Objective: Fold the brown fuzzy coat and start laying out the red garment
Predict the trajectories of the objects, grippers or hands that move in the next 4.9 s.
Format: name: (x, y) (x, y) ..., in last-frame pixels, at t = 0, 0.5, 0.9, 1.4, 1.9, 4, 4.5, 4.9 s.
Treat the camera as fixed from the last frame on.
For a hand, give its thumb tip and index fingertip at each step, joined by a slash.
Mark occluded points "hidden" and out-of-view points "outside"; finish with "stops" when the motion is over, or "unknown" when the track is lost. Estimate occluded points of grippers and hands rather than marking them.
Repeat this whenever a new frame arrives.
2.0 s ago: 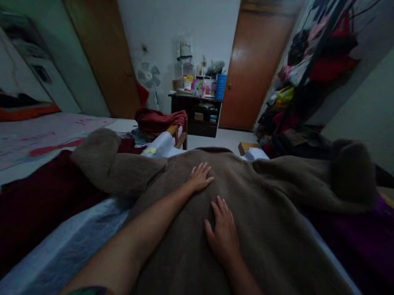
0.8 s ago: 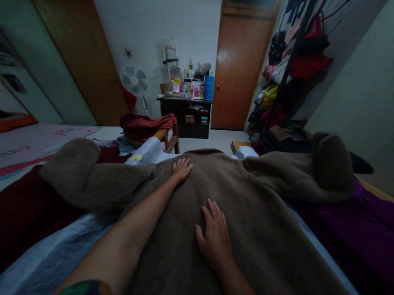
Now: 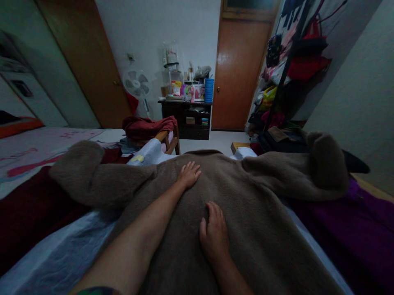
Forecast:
brown fuzzy coat: (208, 213) (208, 213) (208, 213) (208, 213) (208, 213) hidden (202, 224) (202, 222)
left hand: (200, 172)/(199, 166) (188, 166)/(187, 160) (182, 174)/(179, 165) (175, 191)/(170, 182) (171, 211)/(163, 198) unknown
right hand: (206, 220)/(206, 204) (206, 220)/(205, 205) (206, 220)/(204, 205) (205, 219)/(203, 206) (206, 219)/(204, 208) (200, 231)/(202, 212) stops

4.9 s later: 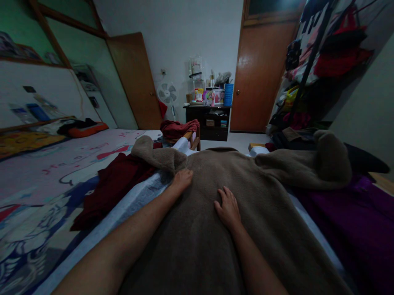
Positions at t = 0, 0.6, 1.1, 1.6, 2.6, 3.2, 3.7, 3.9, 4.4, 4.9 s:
left hand: (187, 177)/(190, 175) (189, 178)/(187, 173) (192, 181)/(188, 173) (192, 183)/(190, 176) (201, 175)/(196, 169) (202, 180)/(201, 175) (217, 208)/(214, 193) (215, 215)/(216, 202) (211, 236)/(217, 223) (221, 276)/(225, 248)
right hand: (217, 201)/(218, 191) (217, 202)/(218, 192) (208, 191)/(212, 182) (217, 189)/(224, 181) (224, 188)/(225, 189) (238, 184)/(245, 179) (243, 197)/(247, 189) (235, 205)/(241, 197) (225, 224)/(228, 210) (227, 255)/(224, 232)

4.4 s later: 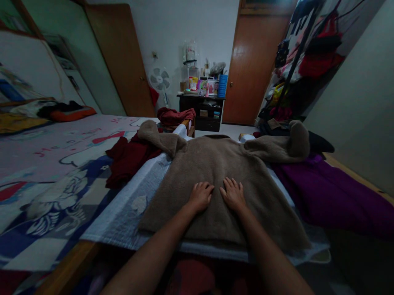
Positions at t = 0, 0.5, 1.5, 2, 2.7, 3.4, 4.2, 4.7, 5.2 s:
left hand: (211, 196)/(215, 188) (219, 216)/(221, 201) (239, 248)/(237, 224) (237, 228)/(234, 226) (242, 242)/(250, 239) (249, 249)/(256, 245) (255, 252)/(260, 243) stops
right hand: (221, 189)/(223, 180) (223, 206)/(220, 193) (240, 216)/(236, 201) (253, 234)/(249, 229) (252, 227)/(247, 224) (264, 211)/(260, 201) stops

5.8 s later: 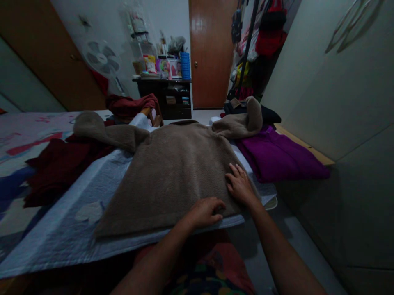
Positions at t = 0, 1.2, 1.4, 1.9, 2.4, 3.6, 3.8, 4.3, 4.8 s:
right hand: (229, 183)/(226, 177) (229, 183)/(226, 177) (229, 183)/(226, 176) (229, 183)/(226, 176) (229, 183)/(226, 176) (234, 155)/(236, 155) (232, 153)/(233, 151) (223, 139)/(227, 142) (225, 143)/(229, 142)

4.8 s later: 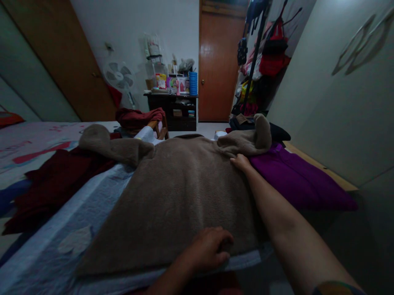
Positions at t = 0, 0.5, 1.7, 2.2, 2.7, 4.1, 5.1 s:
left hand: (226, 259)/(234, 246) (227, 259)/(234, 245) (228, 256)/(233, 243) (221, 239)/(226, 238) (184, 224)/(187, 211) (96, 263)/(115, 246) (118, 264)/(126, 258)
right hand: (231, 160)/(235, 160) (240, 172)/(240, 168) (255, 212)/(254, 194) (221, 206)/(216, 195) (208, 205)/(208, 196) (185, 203)/(185, 194) (185, 203)/(185, 194)

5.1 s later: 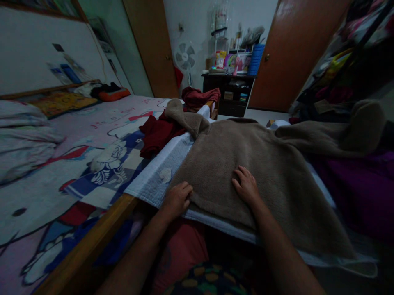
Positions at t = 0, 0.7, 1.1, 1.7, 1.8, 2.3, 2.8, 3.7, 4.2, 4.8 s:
left hand: (186, 199)/(191, 198) (194, 204)/(196, 204) (197, 208)/(203, 204) (206, 213)/(211, 209) (210, 205)/(214, 201) (203, 176)/(201, 164) (229, 168)/(231, 161) (242, 146)/(243, 145) stops
right hand: (234, 179)/(234, 171) (234, 179)/(234, 171) (234, 179)/(234, 172) (234, 179)/(234, 172) (234, 179)/(234, 172) (235, 180)/(236, 169) (239, 162)/(239, 166) (246, 151)/(244, 146) (247, 151)/(244, 147) (247, 151)/(250, 147)

